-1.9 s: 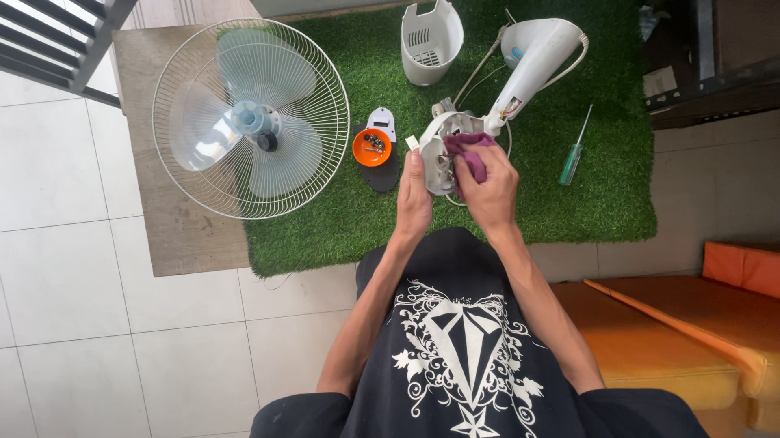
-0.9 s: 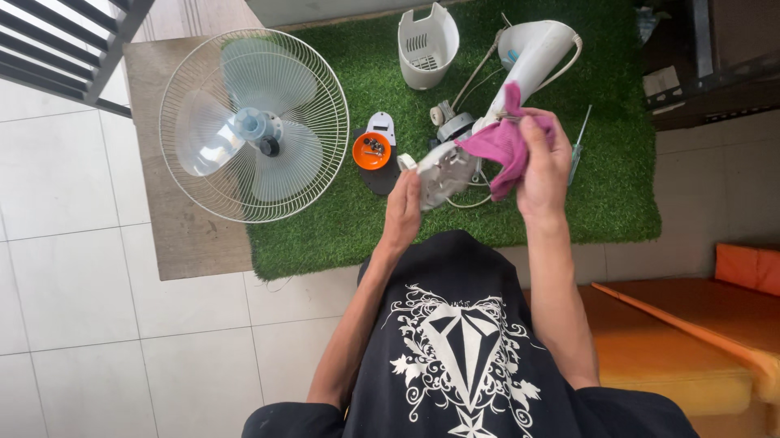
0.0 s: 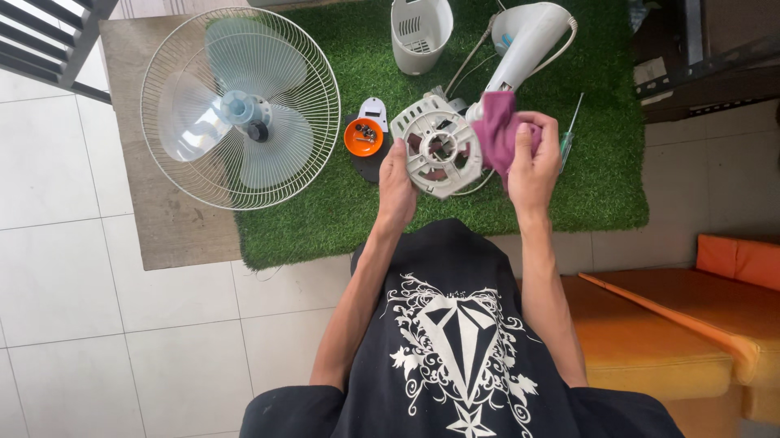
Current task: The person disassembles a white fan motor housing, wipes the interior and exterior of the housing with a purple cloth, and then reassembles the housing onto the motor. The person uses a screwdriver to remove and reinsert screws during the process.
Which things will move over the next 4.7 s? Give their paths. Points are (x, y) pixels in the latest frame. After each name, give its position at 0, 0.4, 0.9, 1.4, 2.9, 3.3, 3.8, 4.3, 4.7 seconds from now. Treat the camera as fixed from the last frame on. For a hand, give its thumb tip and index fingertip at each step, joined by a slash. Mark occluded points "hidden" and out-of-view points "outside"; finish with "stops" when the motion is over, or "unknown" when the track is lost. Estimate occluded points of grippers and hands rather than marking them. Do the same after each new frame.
white plastic motor front housing: (438, 146) (434, 128) (427, 141) (443, 200) (432, 147) (409, 146) (413, 160) (383, 200) (373, 204)
purple cloth: (500, 134) (449, 179) (457, 138) (448, 145) (454, 163) (477, 161) (451, 201) (460, 199) (447, 209)
left hand: (398, 141)/(424, 134) (423, 144)/(434, 137) (429, 156)/(439, 155) (431, 157)/(448, 150) (404, 154)/(413, 139) (374, 157)/(397, 144) (387, 172)/(411, 165) (368, 195)/(348, 197) (412, 167)/(433, 149)
right hand: (515, 126)/(512, 118) (443, 164)/(447, 146) (445, 168)/(451, 150) (448, 171)/(446, 152) (457, 185)/(459, 167) (501, 165)/(497, 164) (456, 170)/(448, 174) (473, 169)/(463, 176) (447, 175)/(438, 177)

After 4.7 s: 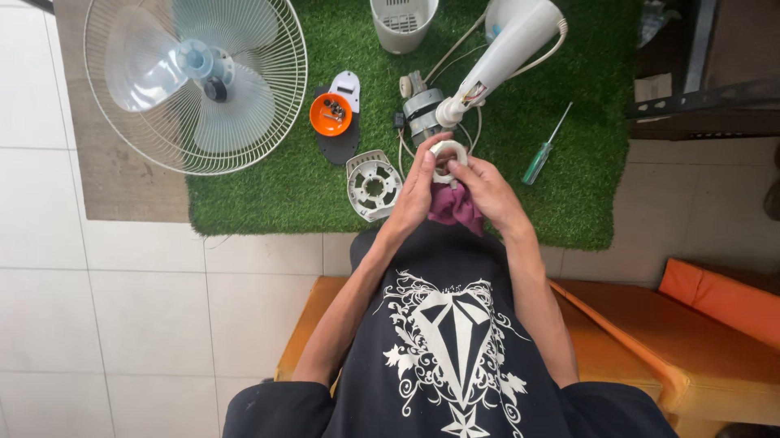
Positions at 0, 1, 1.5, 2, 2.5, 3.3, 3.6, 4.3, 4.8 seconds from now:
purple cloth: (455, 206) (480, 163) (450, 166) (473, 171) (474, 195) stops
white plastic ring nut: (447, 161) (428, 156) (440, 161) (385, 178) (431, 174) (433, 167) (446, 175) stops
metal fan motor: (425, 114) (425, 114) (425, 114) (425, 114) (425, 114) (441, 124) (457, 143) (464, 141) (467, 149)
white fan stand: (511, 51) (511, 51) (511, 51) (511, 51) (511, 51) (466, 42) (431, 53) (431, 74) (431, 74)
left hand: (420, 152)/(442, 135) (425, 149)/(417, 144) (425, 151)/(430, 159) (370, 163)/(383, 168) (440, 166)/(429, 156) (450, 145)/(444, 144) (461, 152)/(459, 155) (455, 146)/(461, 132) (450, 141)/(458, 132)
right hand: (453, 164)/(443, 165) (489, 147)/(490, 153) (436, 183)/(443, 172) (476, 172)/(489, 161) (444, 172)/(443, 170) (471, 162)/(464, 172) (480, 164)/(477, 181) (467, 169)/(483, 156) (461, 177)/(482, 149)

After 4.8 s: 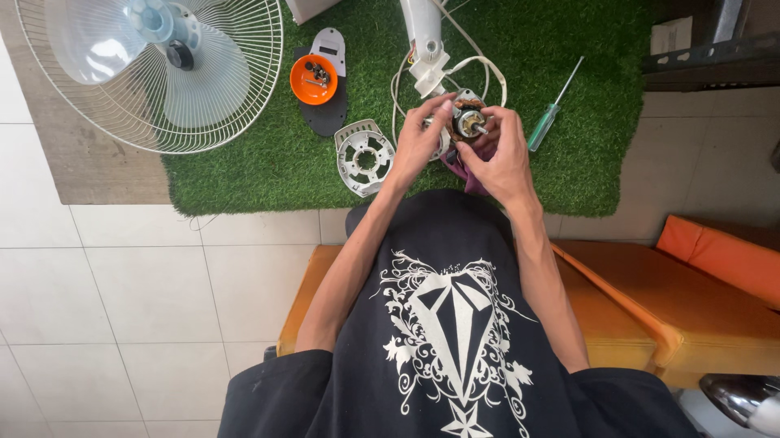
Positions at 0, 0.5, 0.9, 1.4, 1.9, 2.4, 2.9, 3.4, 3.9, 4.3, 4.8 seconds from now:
white plastic motor front housing: (364, 158) (364, 158) (364, 158) (369, 166) (405, 147) (483, 126) (518, 102) (507, 86) (477, 98) (479, 95) (474, 85)
white plastic ring nut: (436, 142) (419, 147) (352, 178) (353, 188) (380, 180) (437, 163) (441, 144) (433, 146) (426, 148) (424, 148) (411, 146)
metal fan motor: (468, 122) (463, 123) (460, 125) (462, 123) (473, 119) (473, 119) (460, 111) (460, 109) (474, 105) (475, 107) (459, 108)
left hand: (446, 107)/(455, 96) (417, 118)/(418, 107) (339, 150)/(329, 142) (347, 160)/(346, 157) (380, 141)/(378, 138) (450, 118)/(447, 116) (441, 89)/(462, 88) (464, 123)/(458, 87) (440, 115)/(442, 87) (440, 99)/(434, 91) (394, 107)/(405, 99)
right hand: (459, 148)/(482, 116) (464, 146)/(485, 116) (466, 147)/(489, 115) (449, 152)/(483, 105) (462, 162)/(507, 103) (506, 138)/(520, 109) (545, 111)/(557, 92) (516, 117)/(522, 107) (478, 139)/(473, 122) (466, 149)/(485, 119) (477, 99)/(497, 73)

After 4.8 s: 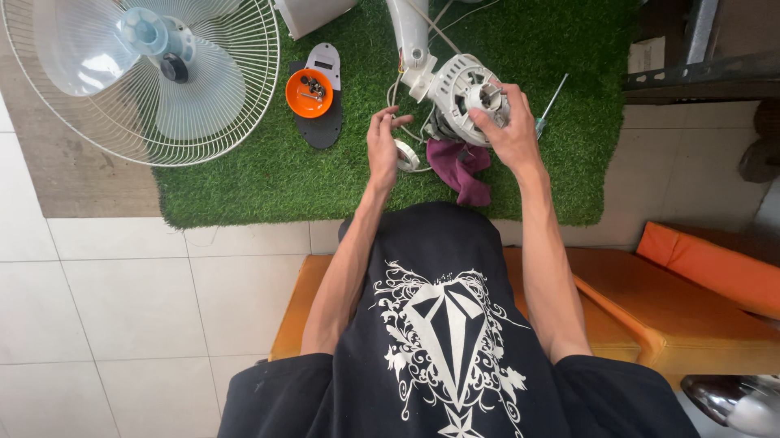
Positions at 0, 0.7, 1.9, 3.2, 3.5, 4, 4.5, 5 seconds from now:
white plastic motor front housing: (470, 100) (462, 115) (455, 133) (457, 134) (458, 134) (461, 135) (456, 129) (453, 132)
white plastic ring nut: (405, 155) (415, 168) (419, 178) stops
metal fan motor: (453, 119) (451, 126) (459, 139) stops
left hand: (389, 116)/(399, 107) (424, 128)/(426, 113) (428, 132)/(420, 118) (440, 149)/(425, 117) (440, 148)/(427, 119) (437, 140)/(433, 126) (431, 131)/(425, 120) (435, 135)/(424, 126)
right hand: (472, 111)/(490, 86) (464, 129)/(488, 113) (446, 162)/(484, 105) (463, 161)/(492, 109) (474, 139)/(490, 111) (479, 136)/(494, 113) (475, 132)/(488, 104) (480, 96)/(480, 112)

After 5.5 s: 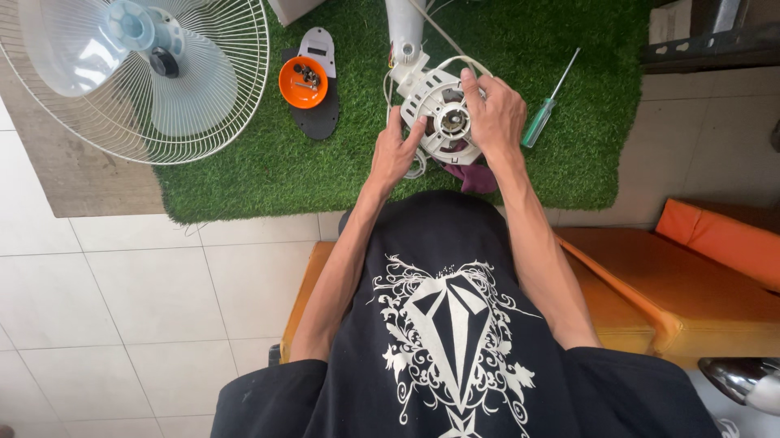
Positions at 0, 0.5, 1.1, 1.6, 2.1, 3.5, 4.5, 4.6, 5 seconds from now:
white plastic motor front housing: (444, 117) (443, 114) (439, 115) (447, 115) (503, 73) (472, 107) (467, 115) (470, 115) (472, 108)
white plastic ring nut: (414, 164) (414, 163) (413, 163) (420, 166) (421, 160) (421, 163) (423, 164) (424, 166) (431, 154)
metal fan motor: (450, 122) (447, 121) (444, 120) (455, 120) (453, 112) (464, 112) (470, 118) (471, 118) (471, 107)
left hand: (423, 118)/(413, 110) (420, 118)/(416, 112) (416, 114)/(408, 113) (422, 125)/(423, 115) (427, 123)/(432, 102) (415, 114)/(425, 126) (428, 121)/(432, 119) (430, 121)/(432, 115) (427, 119)/(439, 110)
right hand: (466, 71)/(476, 100) (462, 73)/(476, 97) (459, 72)/(470, 97) (480, 71)/(475, 97) (482, 118)/(513, 111) (447, 164)/(459, 146) (497, 77)/(489, 72) (498, 78)/(492, 75) (507, 71)/(502, 74)

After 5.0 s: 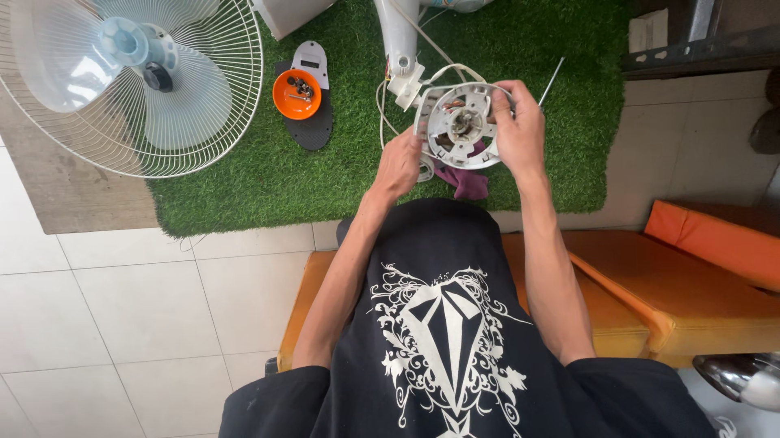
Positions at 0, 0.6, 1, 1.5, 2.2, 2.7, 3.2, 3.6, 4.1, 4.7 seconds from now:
white plastic motor front housing: (462, 124) (461, 121) (448, 123) (448, 122) (453, 124) (458, 116) (459, 112) (458, 110) (457, 112) (449, 108)
left hand: (419, 135)/(431, 126) (409, 122)/(429, 129) (433, 132)/(419, 112) (435, 135)/(418, 105) (410, 123)/(418, 113) (397, 124)/(422, 120) (425, 130)/(427, 120) (420, 139)/(424, 119) (434, 154)/(425, 119) (423, 151)/(411, 121)
right hand: (494, 90)/(489, 92) (469, 144)/(468, 147) (448, 172)/(469, 134) (452, 146)/(460, 111) (459, 145)/(461, 108) (452, 135)/(475, 106) (443, 125)/(480, 110) (454, 130)/(476, 100) (448, 130)/(478, 109) (450, 135)/(466, 102)

